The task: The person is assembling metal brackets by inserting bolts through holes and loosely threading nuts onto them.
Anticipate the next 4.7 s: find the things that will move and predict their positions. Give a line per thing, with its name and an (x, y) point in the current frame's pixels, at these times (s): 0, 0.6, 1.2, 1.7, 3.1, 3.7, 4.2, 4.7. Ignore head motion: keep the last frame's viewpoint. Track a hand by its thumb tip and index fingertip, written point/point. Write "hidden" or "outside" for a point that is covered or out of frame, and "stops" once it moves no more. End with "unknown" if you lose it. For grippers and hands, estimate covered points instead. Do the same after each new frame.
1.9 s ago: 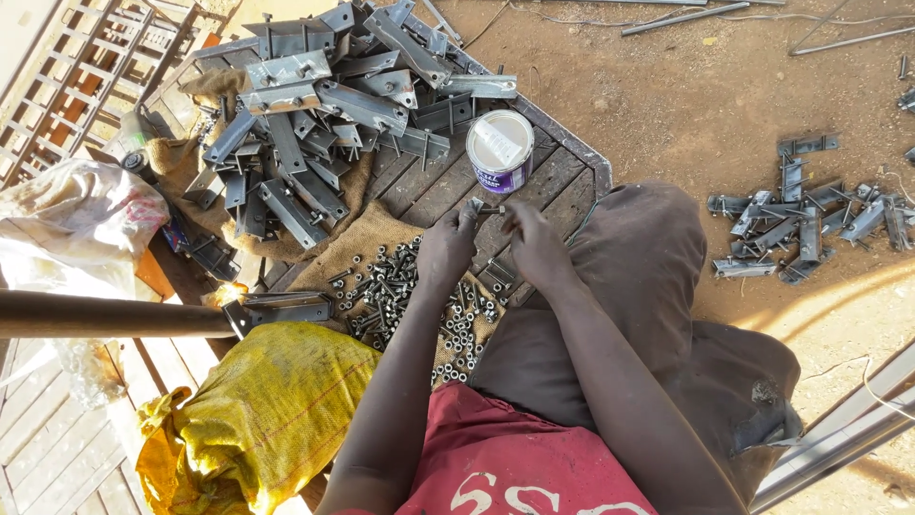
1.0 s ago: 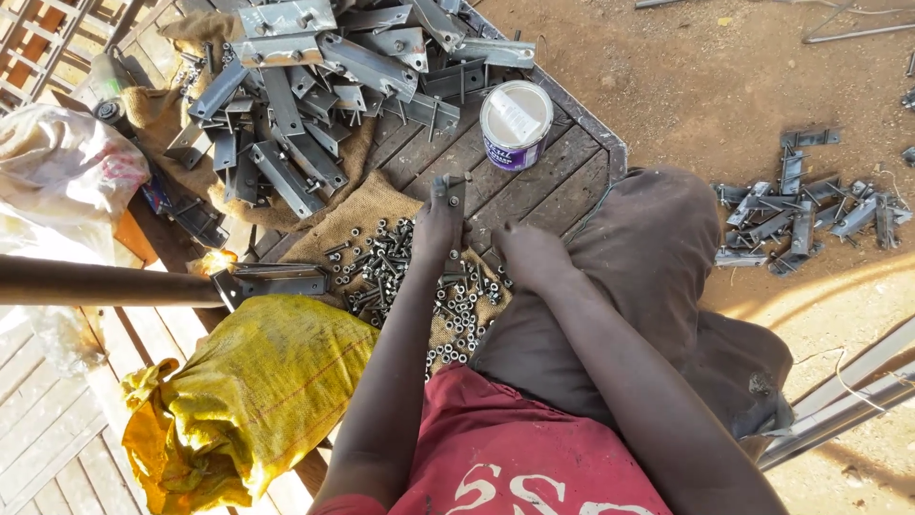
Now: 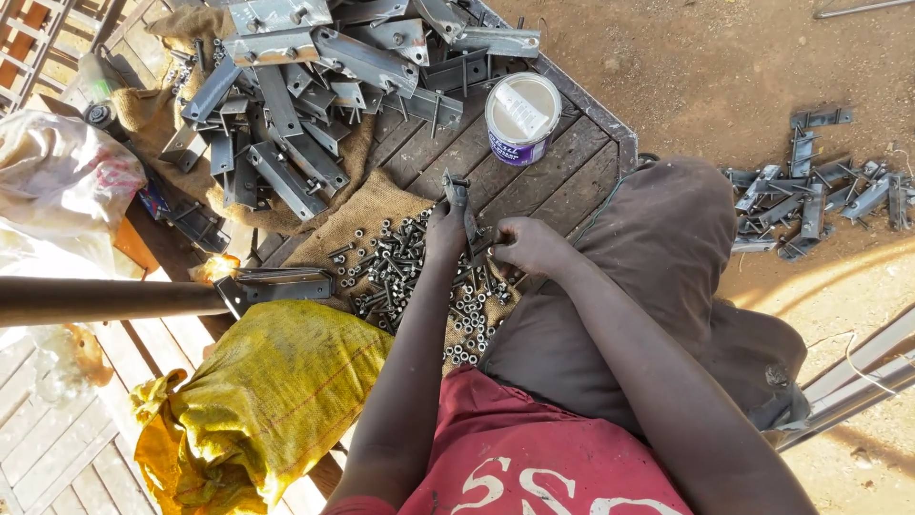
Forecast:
small silver hex nut: (493, 240) (491, 231) (496, 217) (498, 218) (505, 221) stops
left hand: (462, 191)/(458, 205) (485, 248)/(477, 242) (489, 227)/(486, 224) (493, 231)/(490, 225) (493, 233)/(489, 225) (495, 234)/(491, 226) (500, 238)/(494, 229) (502, 239)/(495, 232)
right hand: (494, 255)/(495, 251) (492, 243)/(493, 242) (502, 227)/(503, 216) (499, 228)/(505, 219) (527, 238)/(517, 229) (524, 232)/(521, 222) (529, 237)/(525, 228) (515, 221)/(525, 225)

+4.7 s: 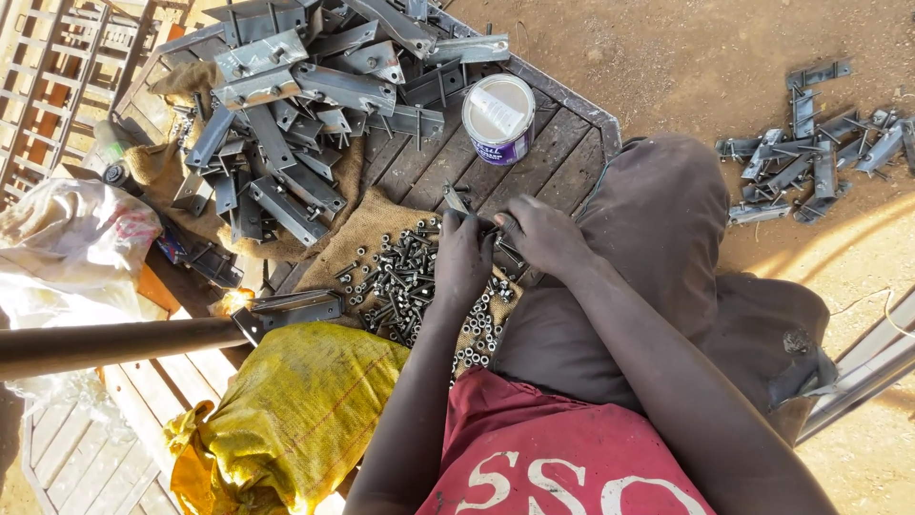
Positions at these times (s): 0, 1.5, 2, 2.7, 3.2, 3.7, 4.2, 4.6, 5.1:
grey metal angle bracket with bolts: (462, 212) (469, 211) (468, 213) (711, 186) (772, 274) hidden hidden hidden hidden
left hand: (492, 239)/(485, 232) (499, 240)/(494, 230) (490, 233)/(489, 226) (666, 222)/(672, 178) (615, 238)/(612, 230) (520, 273)/(511, 266) (441, 276)/(441, 272) (466, 270)/(454, 262) (475, 258)/(472, 256)
right hand: (500, 219)/(513, 223) (508, 227)/(520, 232) (504, 217)/(521, 229) (719, 182)/(693, 179) (798, 246)/(784, 249) (774, 120)/(762, 128) (476, 300)/(478, 285) (482, 288)/(478, 260) (484, 272)/(485, 256)

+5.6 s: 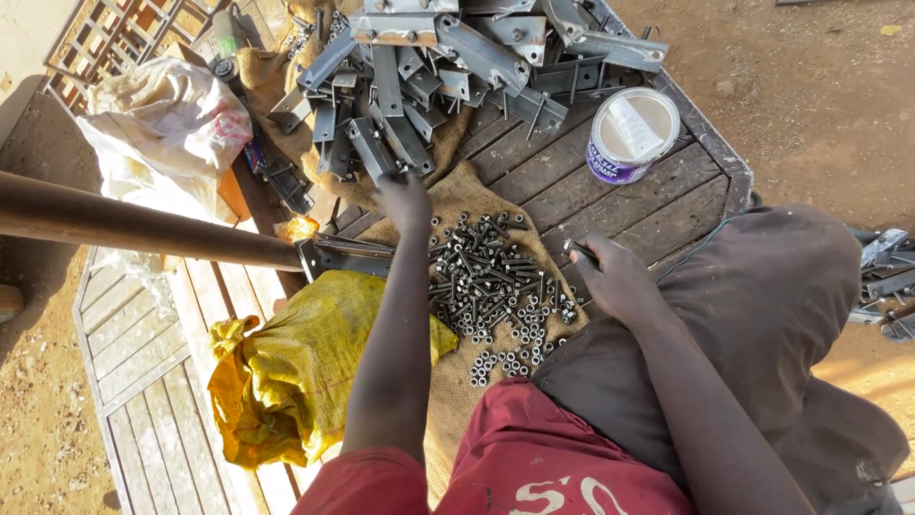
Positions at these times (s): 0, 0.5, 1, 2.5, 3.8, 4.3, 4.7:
grey metal angle bracket with bolts: (375, 154) (375, 161) (386, 143) (576, 252) (525, 223) (525, 220) (526, 215)
long dark steel bolt: (580, 253) (579, 254) (577, 260) (613, 220) (521, 195) hidden hidden
left hand: (410, 178)/(400, 179) (388, 169)/(373, 178) (406, 155)/(385, 149) (602, 258)/(579, 246) (495, 191)/(514, 203) (509, 196)/(511, 209) (514, 198)/(510, 201)
right hand: (574, 258)/(575, 257) (576, 261)/(572, 255) (570, 265)/(577, 249) (603, 218)/(613, 205) (588, 262)/(594, 259) (576, 255)/(580, 244) (564, 262)/(569, 230)

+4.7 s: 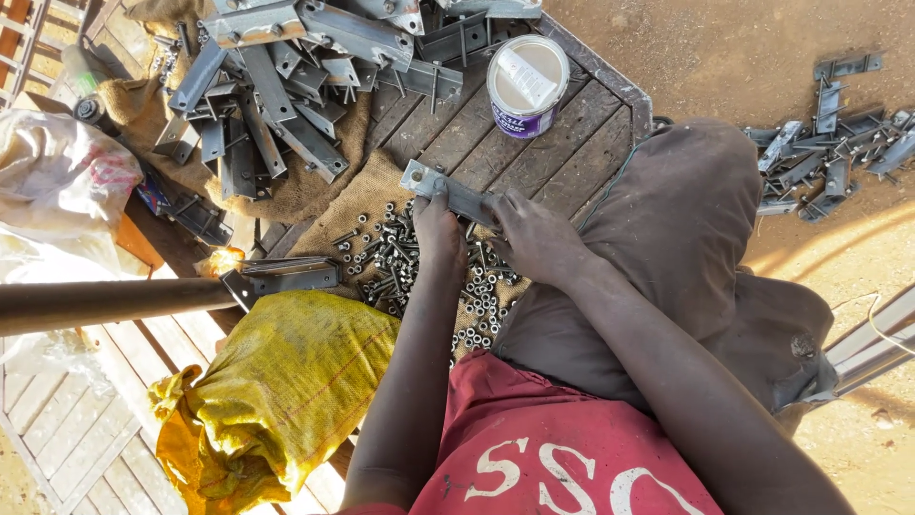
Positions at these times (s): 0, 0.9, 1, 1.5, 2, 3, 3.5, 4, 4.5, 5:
grey metal angle bracket with bolts: (452, 197) (437, 208) (436, 209) (437, 212) (436, 208) (463, 213) (471, 220) stops
long dark steel bolt: (490, 215) (472, 230) (470, 231) hidden hidden hidden hidden (506, 248) stops
left hand: (436, 183)/(434, 187) (411, 190)/(414, 196) (411, 190)/(413, 196) (409, 181)/(418, 195) (387, 169)/(425, 181) (453, 169)/(451, 171) (447, 169)/(481, 181) (456, 174)/(486, 183) (460, 175)/(487, 190) (465, 175)/(485, 186)
right hand: (495, 237)/(492, 203) (513, 229)/(509, 236) (514, 228)/(509, 236) (515, 228)/(511, 225) (514, 206)/(506, 197) (514, 192)/(511, 202) (520, 173)/(524, 173) (520, 178)/(520, 161) (523, 177)/(523, 159) (524, 181)/(521, 170)

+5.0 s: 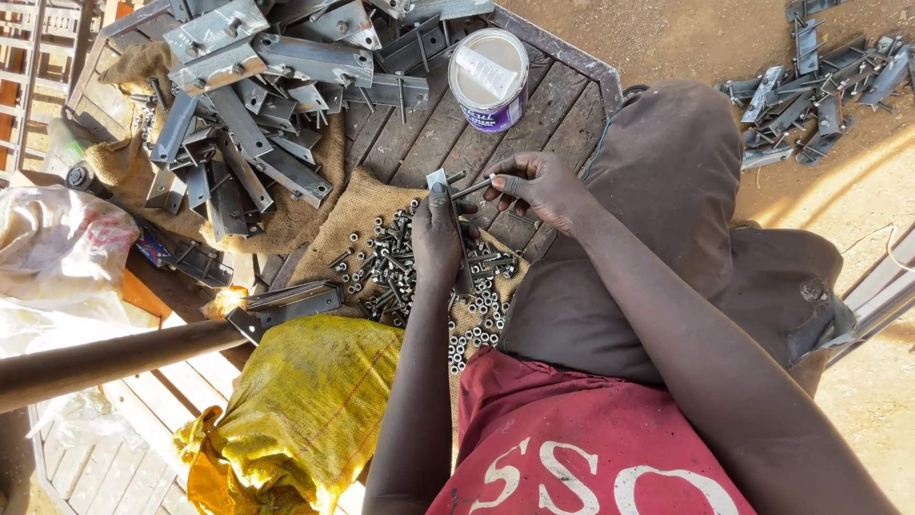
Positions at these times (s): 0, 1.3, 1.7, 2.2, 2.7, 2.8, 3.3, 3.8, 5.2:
right hand: (493, 185)/(489, 175) (496, 175)/(486, 176) (491, 191)/(487, 173) (493, 182)/(489, 176) (493, 189)/(491, 176) (493, 191)/(490, 175) (495, 182)/(492, 190) (495, 179)/(488, 186) (509, 202)/(483, 175)

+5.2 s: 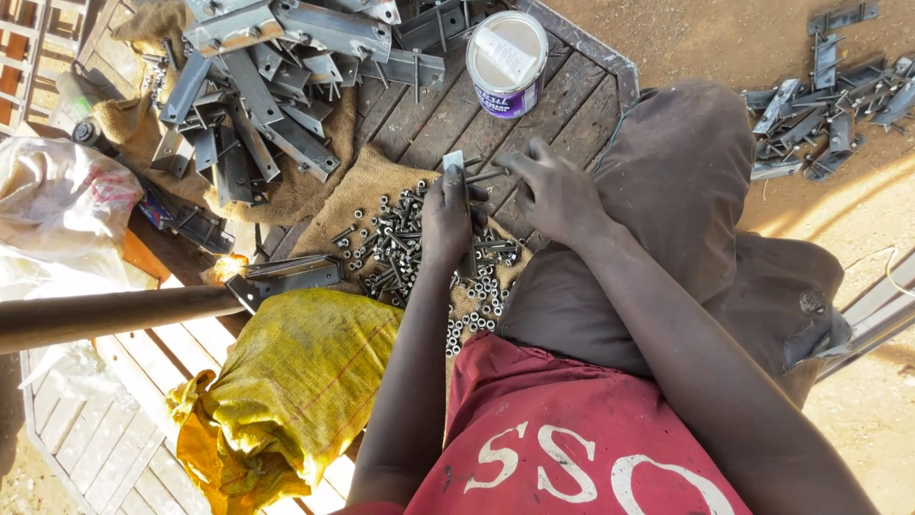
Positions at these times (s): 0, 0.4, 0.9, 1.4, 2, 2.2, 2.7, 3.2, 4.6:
grey metal angle bracket with bolts: (463, 213) (471, 216) (471, 217) (481, 218) (491, 221) (500, 222) (499, 224) stops
long dark steel bolt: (485, 176) (497, 179) (495, 177) (503, 177) (515, 183) (524, 186) (524, 191) (521, 190) (522, 200)
long dark steel bolt: (495, 243) (499, 248) (500, 247) (507, 247) (514, 252) (519, 255) (517, 258) (515, 261) hidden
small silver hex nut: (508, 170) (520, 175) (515, 172) (524, 170) (535, 179) (546, 183) (546, 190) (544, 189) (542, 200)
left hand: (450, 173)/(471, 186) (461, 173)/(482, 184) (458, 172)/(480, 184) (468, 174)/(479, 176) (480, 175)/(489, 183) (488, 175)/(496, 186) (488, 176)/(497, 187) (486, 178)/(497, 186) (492, 185)/(498, 193)
right hand: (528, 191)/(504, 161) (526, 190)/(520, 163) (527, 192)/(524, 168) (578, 148)/(582, 127) (581, 128)/(572, 139) (568, 167)/(576, 143) (556, 142)/(547, 148) (534, 175)/(536, 162) (523, 180)/(531, 175)

